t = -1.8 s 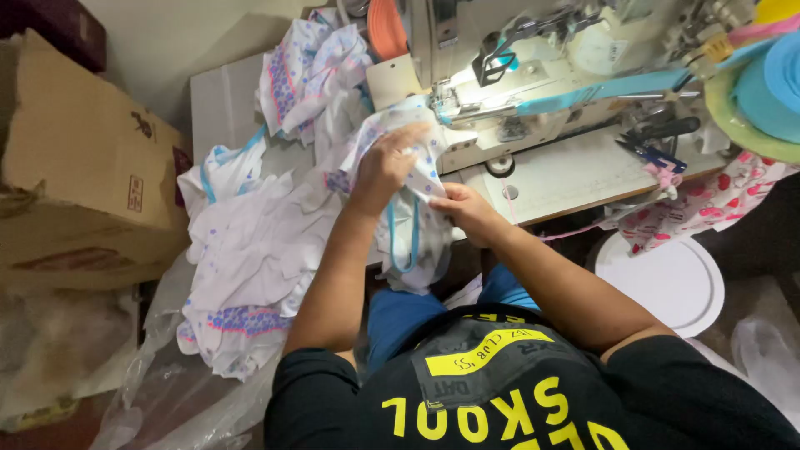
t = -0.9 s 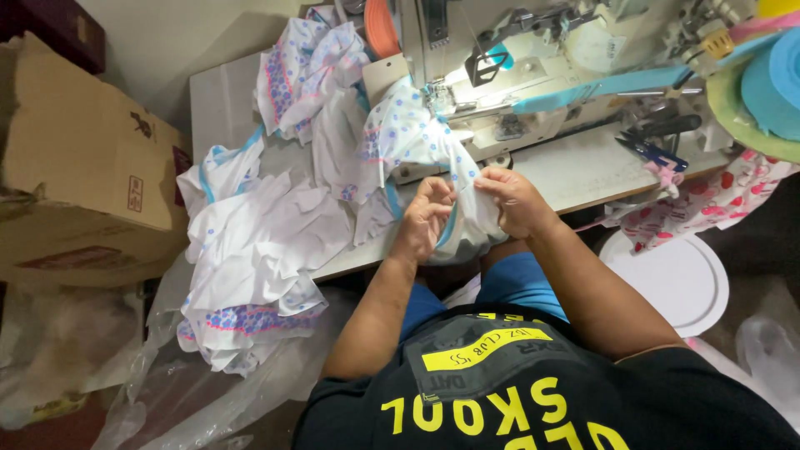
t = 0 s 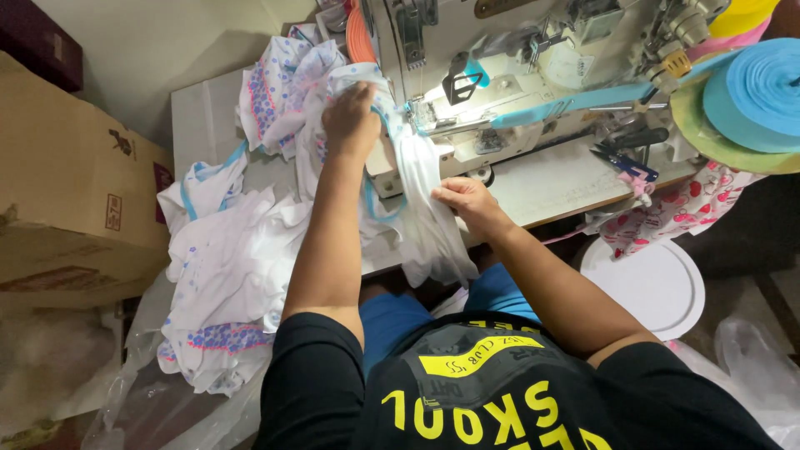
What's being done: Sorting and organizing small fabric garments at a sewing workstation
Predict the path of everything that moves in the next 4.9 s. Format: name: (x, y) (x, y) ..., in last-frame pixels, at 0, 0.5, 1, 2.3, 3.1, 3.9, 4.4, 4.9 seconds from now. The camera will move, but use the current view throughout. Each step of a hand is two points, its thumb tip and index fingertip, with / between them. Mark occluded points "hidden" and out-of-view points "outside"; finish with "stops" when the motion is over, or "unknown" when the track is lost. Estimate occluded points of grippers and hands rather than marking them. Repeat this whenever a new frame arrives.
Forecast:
white polka-dot garment with blue trim: (410, 169) (398, 181) (405, 178) (353, 106) stops
white polka-dot garment with pink band: (256, 256) (256, 256) (256, 256) (335, 266) (301, 355) (343, 282) (334, 274) (344, 284)
left hand: (367, 108)/(374, 90) (393, 227)/(384, 224) (393, 208)/(397, 201) (362, 226)/(363, 213) (235, 265)/(225, 247) (284, 217)/(281, 220) (283, 216)/(277, 219) (292, 230)/(290, 231)
right hand: (434, 192)/(432, 195) (430, 196)/(445, 189) (446, 184)/(446, 163) (347, 195)/(321, 175) (478, 207)/(479, 218) (439, 227)/(436, 216) (450, 220)/(451, 227) (440, 238)/(443, 248)

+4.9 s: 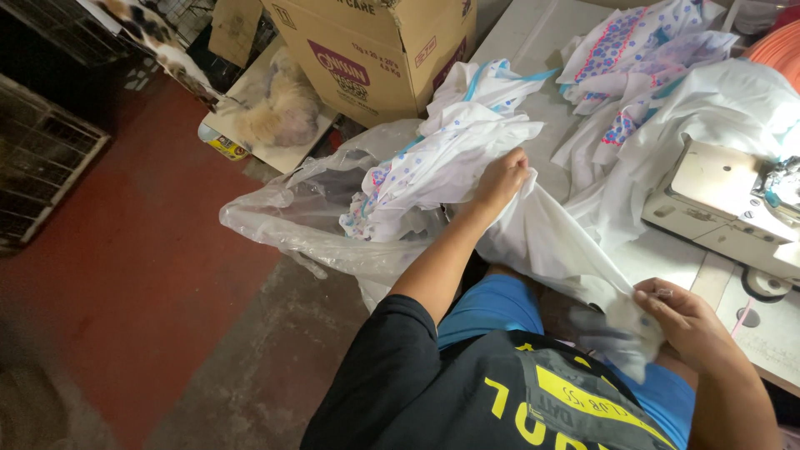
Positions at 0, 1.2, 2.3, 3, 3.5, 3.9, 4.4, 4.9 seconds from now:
white polka-dot garment with pink band: (569, 256) (568, 275) (550, 315) (454, 357) (399, 371) (334, 333) (154, 374) (129, 331)
left hand: (522, 174)/(518, 174) (555, 230)/(567, 220) (516, 262)/(530, 253) (414, 350)/(418, 317) (415, 384)/(408, 362) (349, 331)/(354, 328) (189, 385)/(200, 379) (174, 346)/(179, 337)
right hand: (639, 295)/(630, 304) (593, 301)/(594, 305) (606, 340)/(601, 339) (514, 369)/(514, 370) (404, 362)/(422, 362) (336, 323)/(343, 322) (184, 352)/(201, 346) (127, 306)/(142, 310)

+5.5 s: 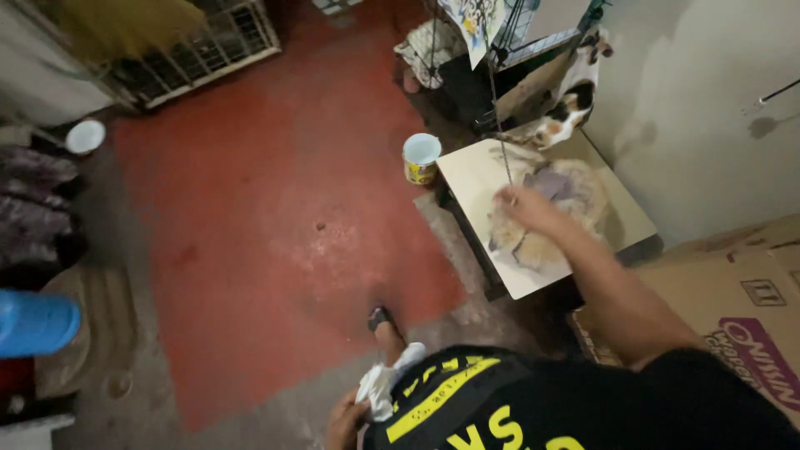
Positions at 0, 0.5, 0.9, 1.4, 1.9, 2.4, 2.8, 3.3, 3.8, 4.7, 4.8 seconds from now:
white polka-dot garment with pink band: (381, 381) (343, 269) (379, 251) (392, 211) (403, 193) (397, 214) (418, 226) outside outside outside outside
black wire cage door: (550, 31) (550, 31) (547, 4) (625, 16) (690, 19) (678, 26) hidden hidden hidden hidden hidden
left hand: (368, 401)/(373, 386) (341, 288)/(347, 283) (367, 269)/(370, 270) (377, 225)/(382, 227) (389, 210)/(395, 213) (380, 224)/(387, 226) (413, 253)/(409, 255) outside outside outside outside
right hand: (501, 203)/(495, 200) (538, 30)/(542, 0) outside (614, 10)/(624, 11) (737, 16)/(733, 10) (720, 63)/(761, 54) (524, 291)/(518, 267) outside outside outside outside

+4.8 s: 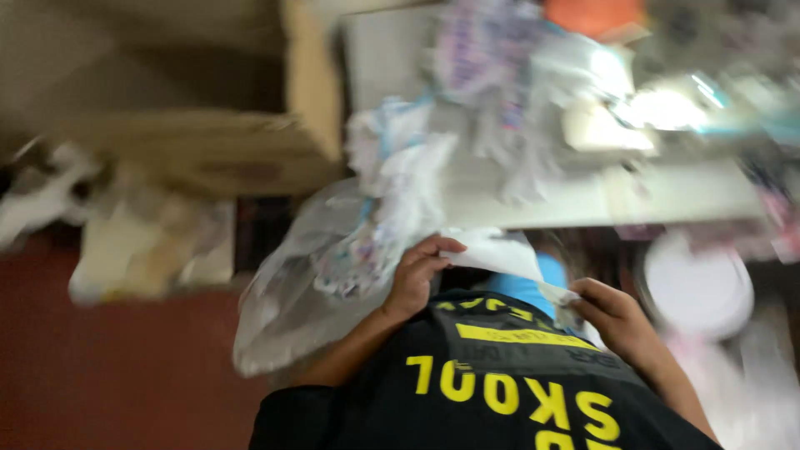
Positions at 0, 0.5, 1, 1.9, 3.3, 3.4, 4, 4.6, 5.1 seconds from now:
white polka-dot garment with pink band: (502, 259) (603, 225) (564, 273) (556, 243) (595, 188) (599, 188) (602, 176) (579, 143) (594, 159)
left hand: (447, 262)/(461, 250) (568, 219)/(570, 200) (528, 280)/(523, 252) (533, 212)/(533, 190) (604, 148)/(611, 125) (602, 149)/(612, 131) (607, 140)/(608, 131) (546, 106)/(538, 83) (571, 203)/(579, 205)
right hand: (568, 299)/(566, 310) (660, 216)/(658, 224) (589, 267)/(583, 266) (584, 236)/(586, 243) (618, 196)/(616, 203) (621, 197)/(617, 204) (616, 184)/(614, 192) (608, 183)/(607, 191) (603, 188)/(600, 176)

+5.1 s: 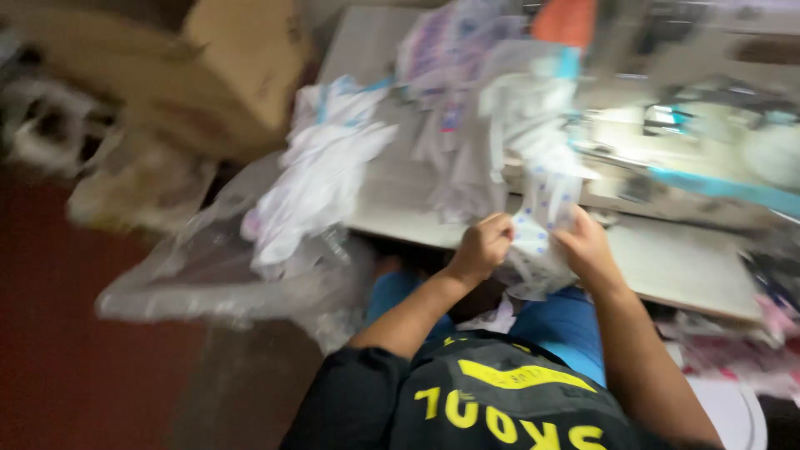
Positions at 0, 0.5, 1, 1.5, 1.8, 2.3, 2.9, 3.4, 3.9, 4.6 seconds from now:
white polka-dot garment with pink band: (544, 194) (546, 203) (521, 182) (528, 148) (525, 112) (527, 98) (507, 125) (520, 172) (498, 232) (451, 176)
left hand: (505, 239)/(511, 242) (500, 253)/(521, 247) (494, 202)/(508, 183) (534, 129)/(545, 115) (535, 155)/(544, 130) (505, 91)/(544, 71) (541, 182)/(554, 159) (503, 216)/(511, 168) (419, 286)/(425, 262) (409, 196)/(421, 193)
right hand: (550, 233)/(552, 218) (643, 209)/(644, 201) (564, 214)/(558, 220) (559, 203)/(554, 203) (561, 205)/(575, 180) (563, 182)/(561, 164) (533, 216)/(527, 209) (530, 220)/(528, 215) (596, 258)/(594, 250) (463, 238)/(469, 221)

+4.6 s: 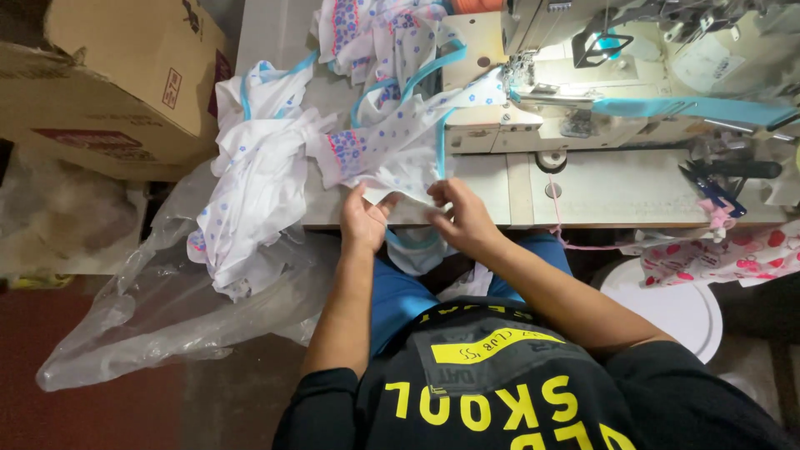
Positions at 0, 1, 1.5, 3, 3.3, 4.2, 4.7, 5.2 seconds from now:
white polka-dot garment with pink band: (400, 150) (462, 167) (449, 150) (459, 158) (456, 152) (455, 83) (437, 92) (437, 92)
left hand: (362, 179)/(375, 174) (493, 119)/(497, 95) (493, 197)/(492, 184) (426, 181)/(424, 176) (419, 134)/(437, 125) (397, 132)/(394, 90) (366, 188)/(351, 165) (362, 183)/(351, 163)
right hand: (426, 210)/(429, 191) (537, 179)/(537, 181) (527, 181)/(528, 189) (513, 171)/(519, 142) (519, 157)/(522, 131) (603, 162)/(602, 146) unknown

